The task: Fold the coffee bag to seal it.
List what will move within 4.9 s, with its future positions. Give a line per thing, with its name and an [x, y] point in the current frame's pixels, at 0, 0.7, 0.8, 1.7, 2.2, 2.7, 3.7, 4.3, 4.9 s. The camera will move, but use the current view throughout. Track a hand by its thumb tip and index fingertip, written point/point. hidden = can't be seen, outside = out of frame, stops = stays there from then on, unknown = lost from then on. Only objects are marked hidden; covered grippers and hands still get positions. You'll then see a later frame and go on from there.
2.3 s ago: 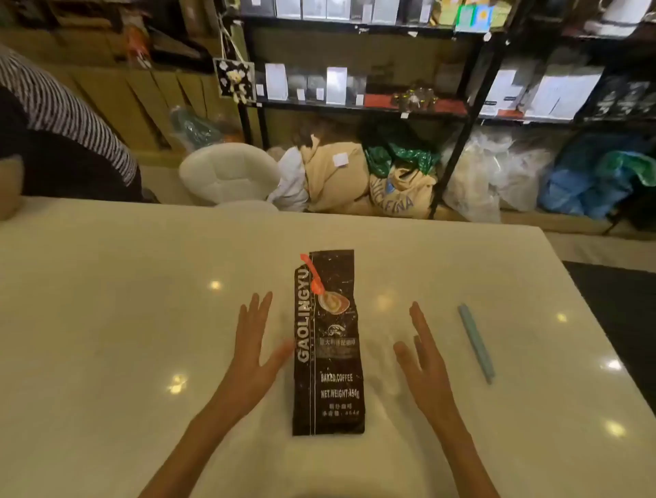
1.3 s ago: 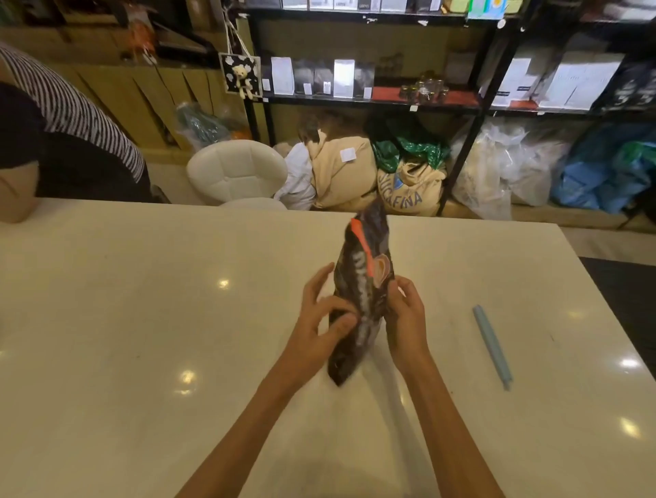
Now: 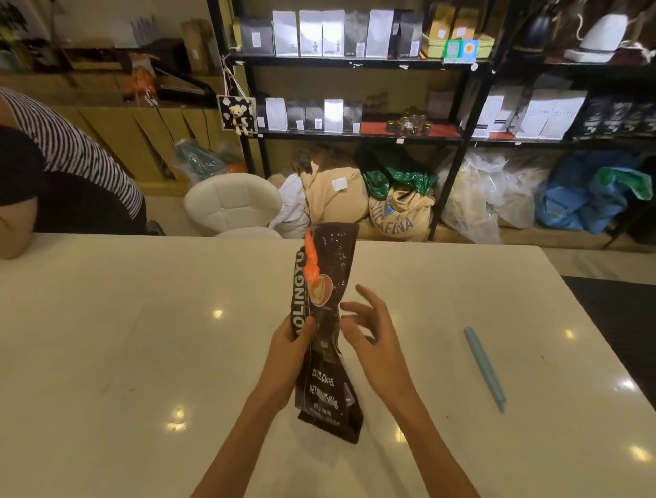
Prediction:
dark brown coffee bag: [324, 334] [325, 341] [327, 337] [340, 322] [345, 338] [368, 322] [351, 326] [349, 332] [344, 340]
left hand: [313, 314]/[322, 311] [315, 319]/[315, 315] [311, 320]/[308, 317] [313, 313]/[329, 322] [313, 331]/[324, 343] [338, 313]/[344, 311] [339, 327]/[342, 296] [332, 319]/[332, 307] [324, 318]/[328, 312]
right hand: [339, 319]/[350, 289] [348, 288]/[353, 288] [359, 291]/[358, 293] [359, 304]/[357, 322] [375, 318]/[364, 328] [392, 320]/[397, 311] [362, 311]/[363, 286] [372, 315]/[368, 300] [366, 313]/[363, 306]

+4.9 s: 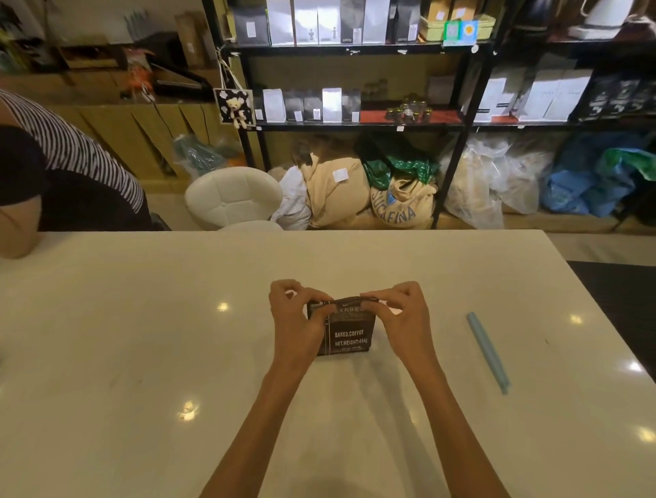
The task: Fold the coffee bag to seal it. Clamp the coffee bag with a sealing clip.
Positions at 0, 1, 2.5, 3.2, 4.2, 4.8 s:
dark brown coffee bag: [345, 327] [362, 336] [373, 343] [361, 357] [369, 365] [364, 361]
light blue sealing clip: [488, 352] [488, 352] [423, 346] [378, 346] [372, 328] [366, 319]
left hand: [326, 306]/[329, 300] [333, 297]/[344, 303] [359, 320]/[378, 327] [339, 317]/[350, 329] [357, 336]/[325, 294] [358, 332]/[328, 290]
right hand: [367, 300]/[364, 293] [371, 305]/[380, 312] [414, 308]/[412, 284] [381, 348]/[373, 328] [388, 331]/[402, 324] [374, 321]/[392, 307]

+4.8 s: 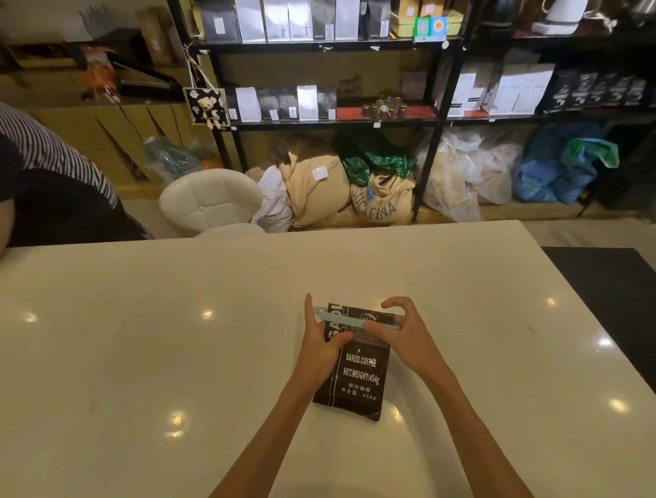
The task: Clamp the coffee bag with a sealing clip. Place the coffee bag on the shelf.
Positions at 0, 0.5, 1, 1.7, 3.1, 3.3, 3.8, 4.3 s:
dark brown coffee bag: [357, 362] [360, 359] [357, 356] [359, 357] [355, 361] [358, 359] [337, 360] [470, 452]
light blue sealing clip: [357, 320] [358, 319] [354, 318] [354, 320] [352, 322] [353, 323] [335, 320] [490, 399]
left hand: [350, 334]/[317, 293] [338, 314]/[336, 310] [333, 315]/[333, 310] [326, 316]/[331, 312] [322, 315]/[329, 311] [348, 337]/[340, 328] [318, 332]/[327, 331] [459, 412]/[463, 416]
right hand: [365, 322]/[382, 306] [371, 318]/[379, 315] [361, 315]/[369, 316] [361, 315]/[369, 315] [358, 318]/[367, 320] [363, 318]/[369, 320] [357, 337]/[351, 348] [526, 454]/[490, 432]

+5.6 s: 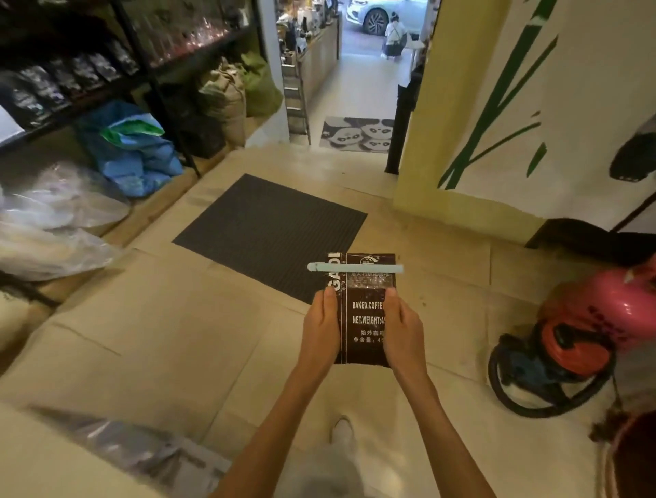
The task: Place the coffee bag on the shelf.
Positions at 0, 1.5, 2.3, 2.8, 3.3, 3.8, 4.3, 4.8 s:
dark brown coffee bag: [362, 309] [83, 154] outside outside outside outside outside outside
light blue sealing clip: [356, 268] [51, 139] outside outside outside outside outside outside
left hand: [331, 290]/[345, 295] [52, 159]/[69, 166] outside outside outside outside outside outside
right hand: [392, 290]/[370, 303] [85, 136]/[84, 153] outside outside outside outside outside outside

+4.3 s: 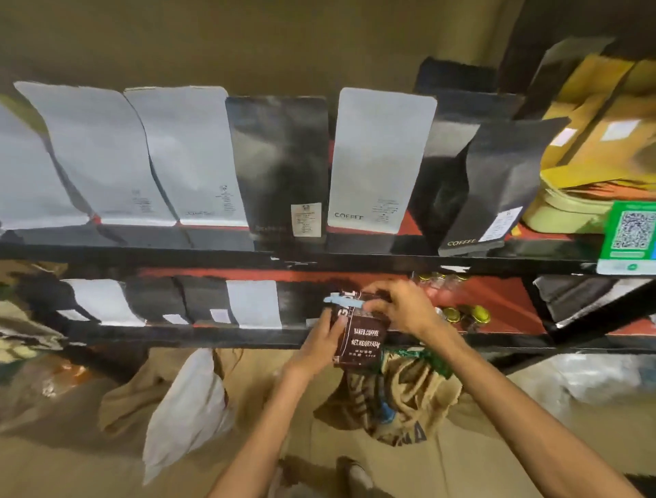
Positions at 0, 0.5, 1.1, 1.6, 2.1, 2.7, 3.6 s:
dark brown coffee bag: [361, 332] [354, 303] [350, 307] stops
light blue sealing clip: [355, 303] [354, 288] [348, 296] [347, 296] [347, 297] [357, 294] [353, 294]
left hand: [347, 317]/[340, 310] [321, 288]/[323, 270] [308, 288]/[317, 280] [309, 291]/[318, 285] [308, 289]/[319, 283] [337, 297]/[338, 283] [328, 302]/[330, 272]
right hand: [363, 308]/[363, 293] [359, 293]/[359, 283] [358, 299]/[356, 292] [354, 297]/[351, 290] [356, 297]/[351, 290] [383, 310]/[393, 304] [377, 302]/[402, 287]

